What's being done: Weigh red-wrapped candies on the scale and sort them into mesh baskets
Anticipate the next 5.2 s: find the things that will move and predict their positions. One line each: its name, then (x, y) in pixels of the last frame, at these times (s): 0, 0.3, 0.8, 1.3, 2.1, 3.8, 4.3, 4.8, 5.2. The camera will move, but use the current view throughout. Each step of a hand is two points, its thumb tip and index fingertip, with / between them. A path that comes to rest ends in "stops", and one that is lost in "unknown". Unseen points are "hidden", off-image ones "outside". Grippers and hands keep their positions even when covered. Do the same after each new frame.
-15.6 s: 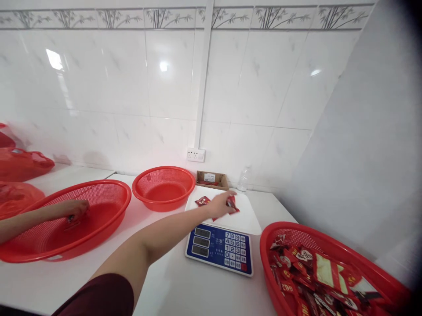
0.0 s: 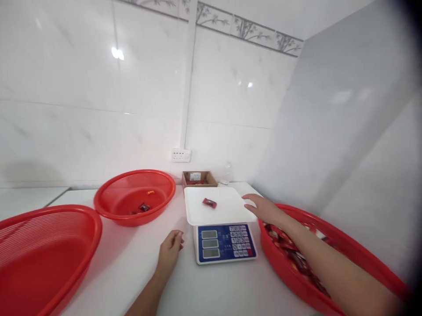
bright red square candy: hidden hidden hidden hidden hidden hidden hidden (290, 210) (228, 201)
left hand: (182, 232)/(183, 235) (182, 230)/(182, 232) (185, 231)/(184, 233) (191, 234)/(188, 235) (191, 235)/(188, 236) (192, 237)/(190, 238) (193, 237)/(190, 238) (191, 237)/(190, 240) (189, 237)/(190, 241)
right hand: (246, 205)/(241, 200) (285, 257)/(284, 258) (286, 240)/(289, 244) (269, 224)/(269, 218) (294, 267)/(278, 246) (282, 260)/(270, 236) (284, 255)/(278, 248) (283, 211)/(284, 216) (226, 204)/(226, 205)

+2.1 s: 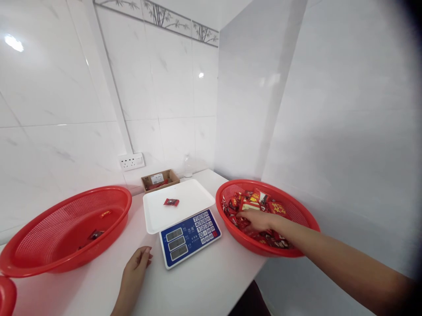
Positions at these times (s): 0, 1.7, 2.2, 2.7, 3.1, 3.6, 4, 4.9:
small red and yellow candy: hidden hidden hidden hidden (187, 208) (172, 212) stops
bright red square candy: hidden hidden hidden (237, 186) (187, 197) (184, 198) (184, 199) (182, 202)
right hand: (247, 233)/(235, 219) (239, 231)/(228, 214) (240, 226)/(235, 221) (231, 189)/(233, 193) (183, 201)/(184, 202) (180, 205)/(181, 201) (183, 202)/(179, 197) (165, 215)/(165, 202)

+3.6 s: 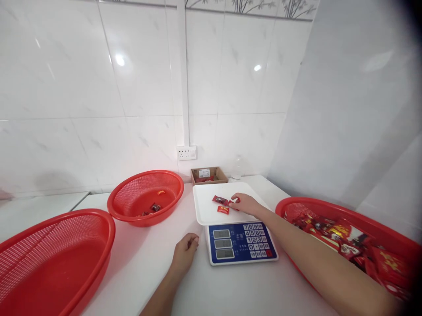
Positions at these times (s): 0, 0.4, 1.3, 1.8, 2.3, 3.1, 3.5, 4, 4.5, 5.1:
dark red candy with white lettering: hidden hidden hidden hidden hidden hidden hidden (315, 239) (256, 210) (232, 212)
right hand: (230, 205)/(231, 202) (234, 204)/(229, 197) (215, 211)/(214, 198) (287, 215)/(282, 201) (325, 237)/(313, 224) (318, 262)/(294, 242) (316, 226)/(316, 228) (317, 231)/(328, 244) (261, 207)/(261, 213) (232, 209)/(230, 210)

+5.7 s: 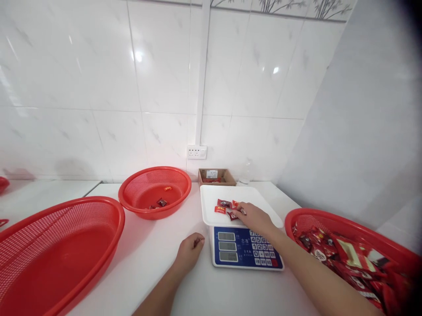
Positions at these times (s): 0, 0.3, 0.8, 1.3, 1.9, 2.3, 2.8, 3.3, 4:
red and white patterned candy: hidden hidden hidden hidden hidden hidden hidden (304, 215) (234, 210)
right hand: (233, 208)/(238, 213) (239, 213)/(241, 214) (243, 211)/(238, 210) (235, 216)/(234, 214) (319, 250)/(313, 246) (313, 272)/(299, 242) (311, 245)/(316, 248) (309, 219)/(304, 211) (237, 216)/(232, 211)

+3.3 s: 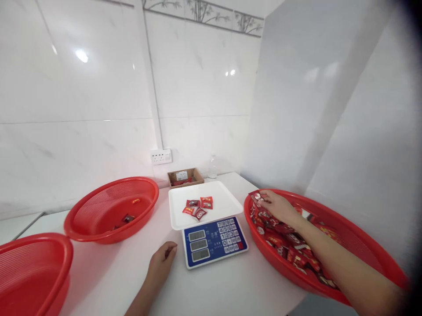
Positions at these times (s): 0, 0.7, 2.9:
red and white patterned candy: (257, 197) (202, 209) (211, 211)
left hand: (176, 248)/(178, 247) (174, 249)/(177, 250) (182, 215)/(181, 212)
right hand: (259, 200)/(256, 194) (203, 214)/(199, 211) (208, 287)/(202, 290)

